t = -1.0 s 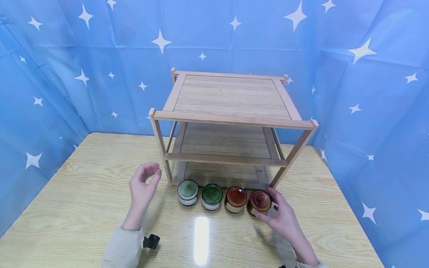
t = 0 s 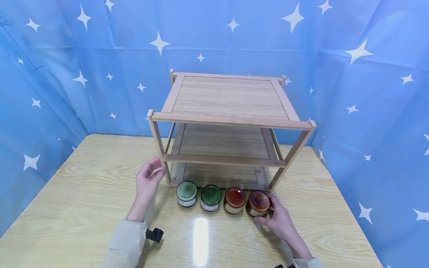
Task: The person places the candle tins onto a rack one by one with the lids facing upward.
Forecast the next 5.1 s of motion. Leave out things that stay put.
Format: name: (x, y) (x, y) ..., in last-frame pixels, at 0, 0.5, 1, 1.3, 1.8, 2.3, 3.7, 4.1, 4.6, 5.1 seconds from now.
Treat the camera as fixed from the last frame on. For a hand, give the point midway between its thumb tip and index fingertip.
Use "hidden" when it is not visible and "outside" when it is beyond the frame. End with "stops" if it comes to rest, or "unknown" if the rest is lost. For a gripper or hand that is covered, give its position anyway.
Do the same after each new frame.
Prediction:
amber candle jar with black lid: (257, 204) (258, 204) (260, 203) (264, 200) (267, 192) (269, 182) (256, 146) (251, 135) (239, 120) (224, 106)
right hand: (264, 207) (261, 206) (262, 206) (267, 201) (270, 194) (272, 184) (260, 149) (255, 139) (244, 125) (230, 110)

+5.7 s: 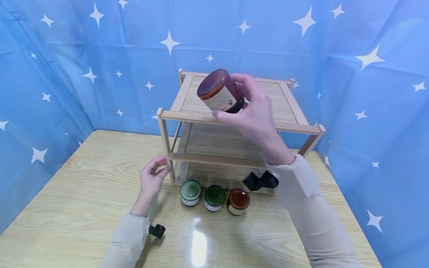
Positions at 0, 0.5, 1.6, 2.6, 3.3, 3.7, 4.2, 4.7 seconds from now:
amber candle jar with black lid: (221, 92) (212, 89) (204, 87) (200, 92) stops
right hand: (226, 95) (218, 91) (213, 82) (204, 82) (200, 84) (200, 84) (206, 85) (214, 90)

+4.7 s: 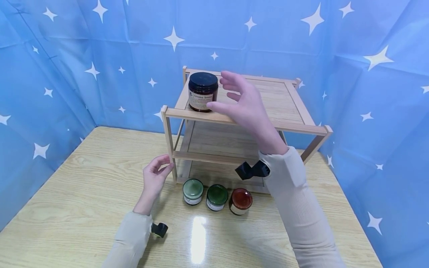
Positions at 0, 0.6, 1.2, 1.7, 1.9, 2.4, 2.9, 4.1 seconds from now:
right hand: (219, 88) (227, 97) (233, 113) (240, 128) (242, 134) (246, 147) (250, 161) (250, 190)

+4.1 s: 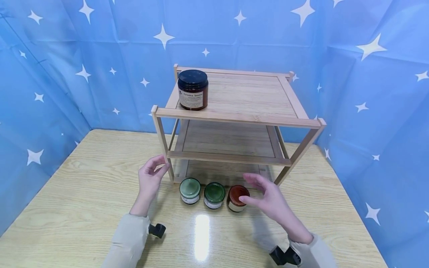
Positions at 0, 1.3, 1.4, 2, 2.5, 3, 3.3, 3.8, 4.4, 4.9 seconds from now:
amber candle jar with black lid: (238, 199) (238, 199) (238, 198) (238, 198) (238, 199) (241, 198) (242, 196) (245, 190) (247, 176) (249, 161)
right hand: (246, 187) (246, 198) (246, 198) (244, 200) (243, 201) (245, 200) (246, 198) (249, 191) (252, 177) (254, 162)

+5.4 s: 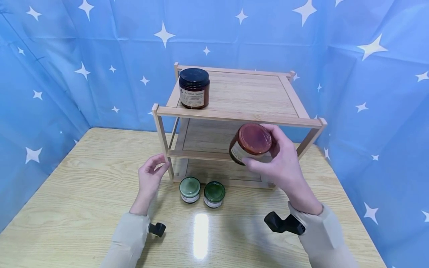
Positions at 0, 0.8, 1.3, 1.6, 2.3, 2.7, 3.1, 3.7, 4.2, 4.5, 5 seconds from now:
amber candle jar with black lid: (251, 144) (251, 108) (249, 92) (247, 87) (244, 85) (242, 84) (242, 84) (241, 85) (237, 86) (236, 88) (232, 90)
right hand: (255, 145) (253, 107) (250, 88) (249, 86) (248, 83) (247, 82) (247, 81) (245, 78) (244, 77) (241, 78) (234, 80)

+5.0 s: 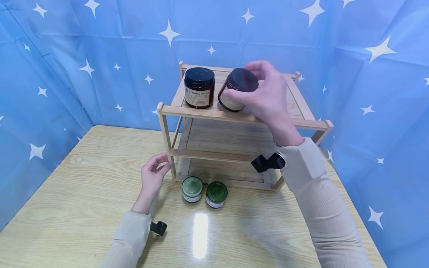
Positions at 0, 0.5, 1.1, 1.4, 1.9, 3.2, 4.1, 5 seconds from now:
right hand: (240, 80) (234, 80) (232, 80) (237, 81) (248, 92) (262, 147) (240, 175) (227, 189)

